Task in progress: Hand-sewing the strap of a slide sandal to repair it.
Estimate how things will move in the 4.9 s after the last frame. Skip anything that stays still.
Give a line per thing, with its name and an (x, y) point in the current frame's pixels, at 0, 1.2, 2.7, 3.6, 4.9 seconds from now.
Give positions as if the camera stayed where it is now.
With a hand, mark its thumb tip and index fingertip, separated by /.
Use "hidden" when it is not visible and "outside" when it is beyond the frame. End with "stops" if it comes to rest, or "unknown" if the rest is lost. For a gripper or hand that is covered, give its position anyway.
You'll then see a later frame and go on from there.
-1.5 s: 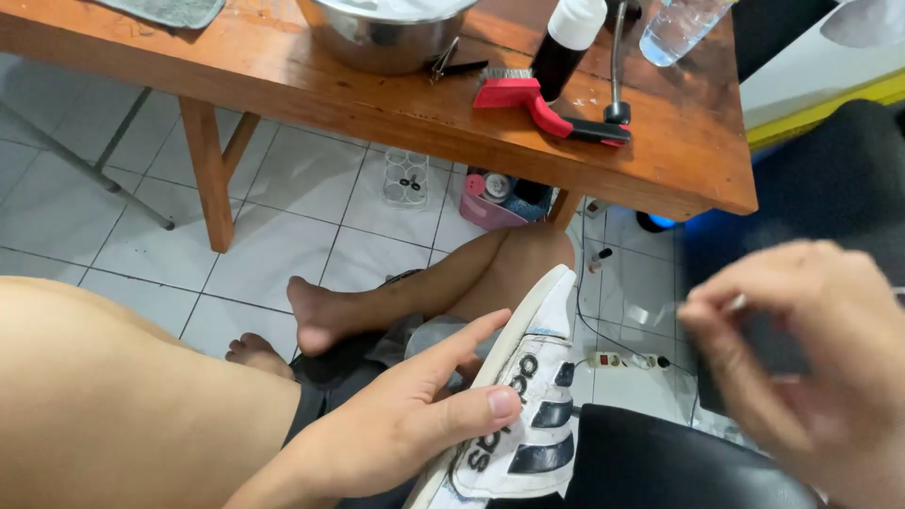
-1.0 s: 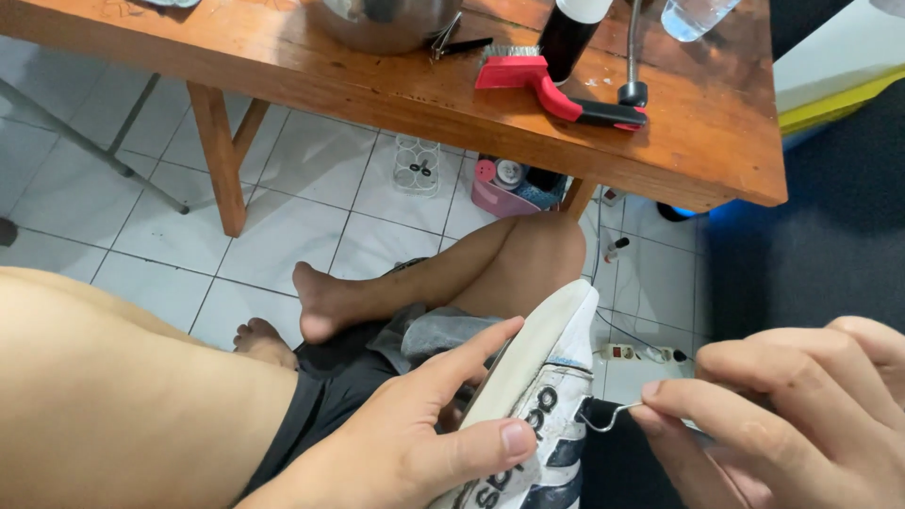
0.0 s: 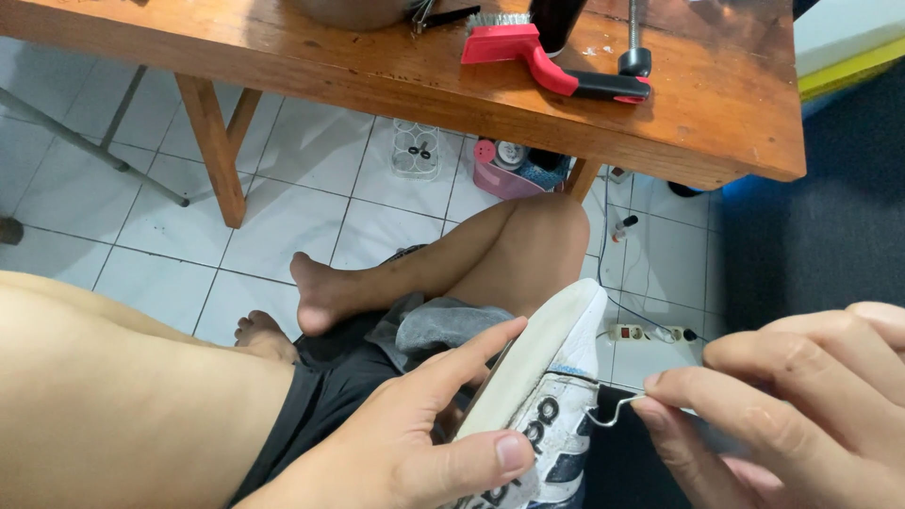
white Adidas slide sandal: (539, 413) (542, 415) (556, 423) stops
double-ended metal hook pick: (641, 396) (647, 394) (639, 409) (650, 400) (626, 441)
left hand: (527, 440)/(532, 322) (529, 439)/(537, 325) (539, 455)/(562, 338) (533, 447)/(546, 328) (543, 453)/(556, 326)
right hand: (641, 388)/(657, 376) (646, 387)/(670, 375) (638, 405)/(659, 389) (645, 393)/(670, 383) (619, 424)/(637, 411)

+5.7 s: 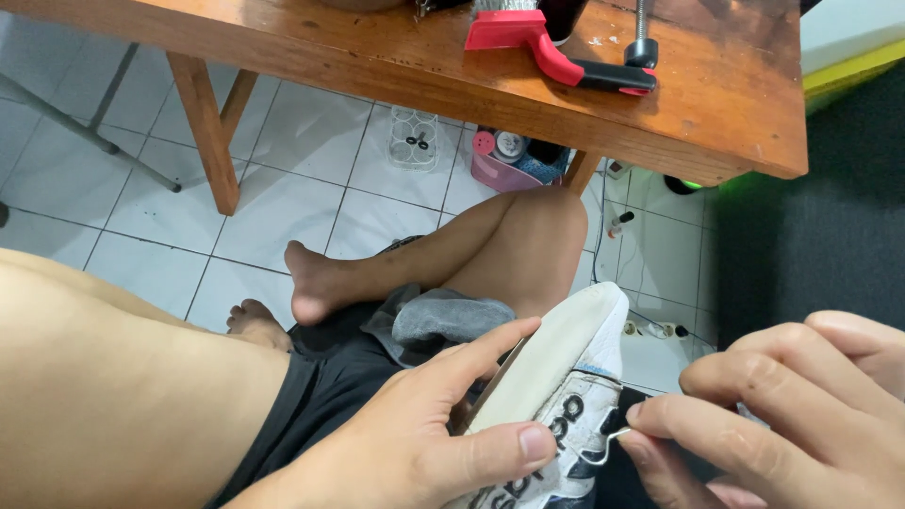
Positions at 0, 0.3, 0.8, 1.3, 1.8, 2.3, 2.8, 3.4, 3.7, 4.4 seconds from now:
double-ended metal hook pick: (628, 430) (629, 430) (630, 430) (643, 411) (645, 410) (644, 406) (644, 406) (650, 407) (648, 407) (654, 394)
right hand: (621, 414)/(637, 396) (620, 416)/(637, 399) (620, 412)/(638, 401) (640, 399)/(659, 386) (642, 401)/(663, 386) (642, 399)/(667, 386) (644, 397)/(665, 388) (647, 402)/(668, 387) (645, 399)/(669, 386) (654, 388)/(676, 378)

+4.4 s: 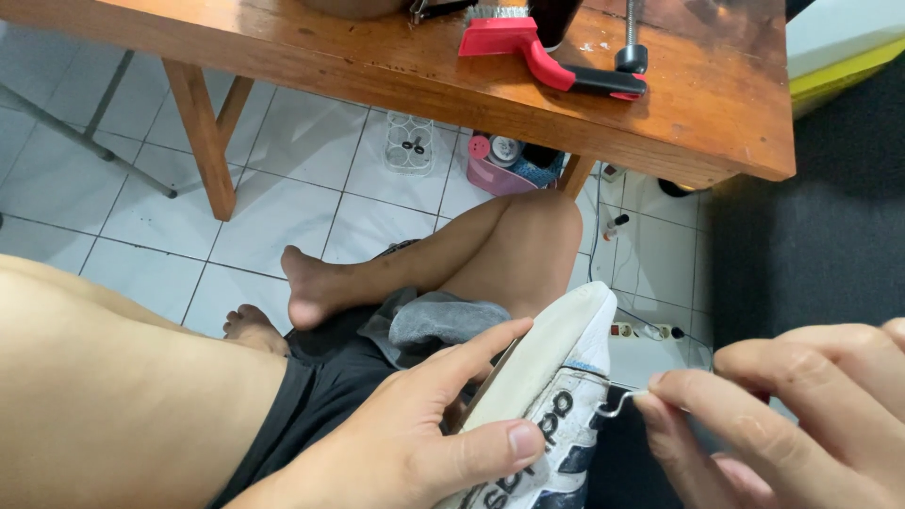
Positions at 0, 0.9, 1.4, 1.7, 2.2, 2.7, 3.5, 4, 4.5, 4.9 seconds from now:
double-ended metal hook pick: (643, 392) (650, 394) (640, 405) (648, 404) (650, 400) (646, 407) (644, 404) (642, 403) (646, 407) (655, 413)
left hand: (535, 437)/(554, 320) (535, 450)/(542, 325) (533, 445)/(546, 322) (534, 449)/(544, 324) (534, 449)/(540, 322) (536, 451)/(543, 323) (531, 446)/(544, 325) (532, 450)/(549, 326) (535, 447)/(548, 325) (536, 461)/(545, 324)
right hand: (644, 386)/(665, 376) (648, 388)/(674, 378) (636, 398)/(660, 385) (646, 398)/(667, 385) (648, 389)/(672, 382) (643, 397)/(668, 386) (637, 394)/(661, 381) (637, 391)/(661, 382) (640, 401)/(667, 389) (654, 405)/(681, 399)

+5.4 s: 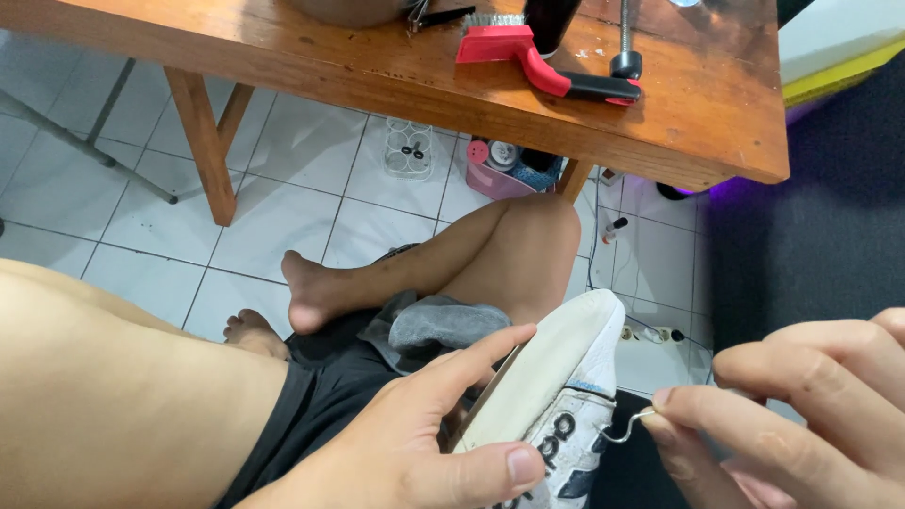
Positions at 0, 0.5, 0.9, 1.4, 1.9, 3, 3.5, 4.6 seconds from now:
double-ended metal hook pick: (651, 411) (659, 412) (650, 414) (656, 414) (654, 415) (654, 420) (686, 423) (661, 425)
right hand: (654, 408)/(672, 393) (660, 403)/(676, 395) (653, 412)/(669, 395) (661, 407)/(678, 395) (657, 413)/(676, 399) (660, 405)/(668, 410) (693, 421)/(710, 415) (662, 417)/(678, 411)

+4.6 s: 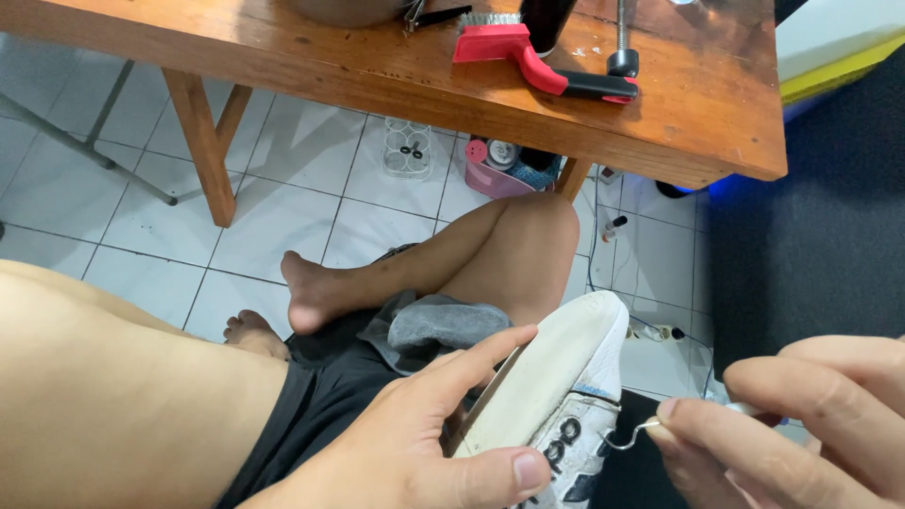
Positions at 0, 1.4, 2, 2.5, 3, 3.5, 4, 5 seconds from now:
double-ended metal hook pick: (658, 421) (652, 420) (666, 418) (657, 419) (666, 402) (656, 423) (677, 416) (693, 417)
left hand: (539, 464)/(540, 329) (540, 458)/(545, 328) (541, 468)/(550, 338) (542, 470)/(547, 338) (551, 481)/(552, 344) stops
right hand: (659, 413)/(675, 407) (656, 410)/(668, 412) (667, 409)/(683, 397) (654, 417)/(672, 399) (657, 393)/(682, 378) (649, 419)/(661, 395) (644, 409)/(659, 386) (653, 428)/(655, 398)

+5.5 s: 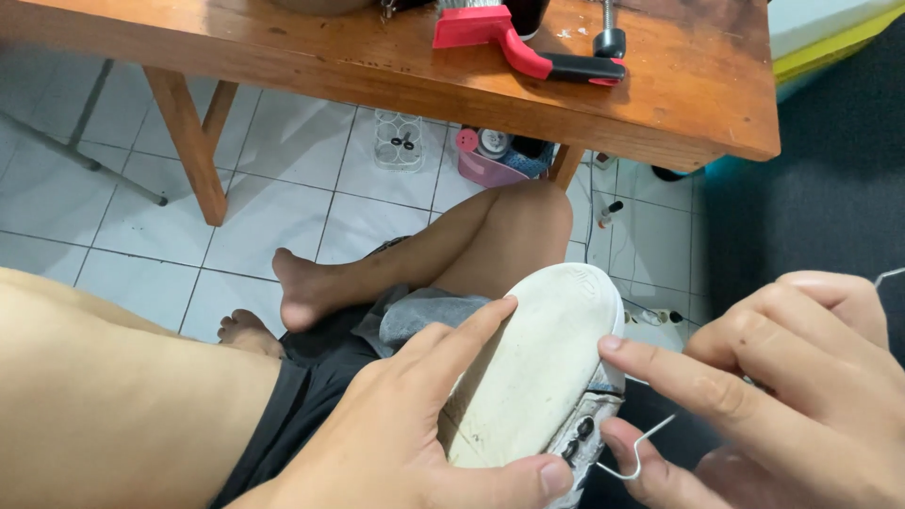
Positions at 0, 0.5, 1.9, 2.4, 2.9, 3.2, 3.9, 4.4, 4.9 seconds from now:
white Adidas slide sandal: (530, 406) (531, 406) (531, 412) (534, 414) (531, 412) (535, 413) (548, 417) (540, 404) (513, 351)
double-ended metal hook pick: (721, 386) (731, 381) (732, 383) (741, 388) (734, 385) (739, 389) (731, 397) (749, 414) (706, 403)
left hand: (556, 471)/(513, 294) (548, 470)/(520, 295) (553, 482)/(517, 299) (557, 484)/(520, 299) (555, 484)/(520, 302) (556, 485)/(519, 300) (537, 448)/(546, 329) (533, 452)/(525, 309) (512, 416)/(464, 240)
right hand: (602, 418)/(609, 343) (608, 409)/(601, 338) (614, 411)/(607, 354) (612, 406)/(609, 355) (612, 421)/(609, 356) (605, 406)/(611, 358) (620, 405)/(607, 378) (670, 470)/(638, 390) (668, 378)/(638, 340)

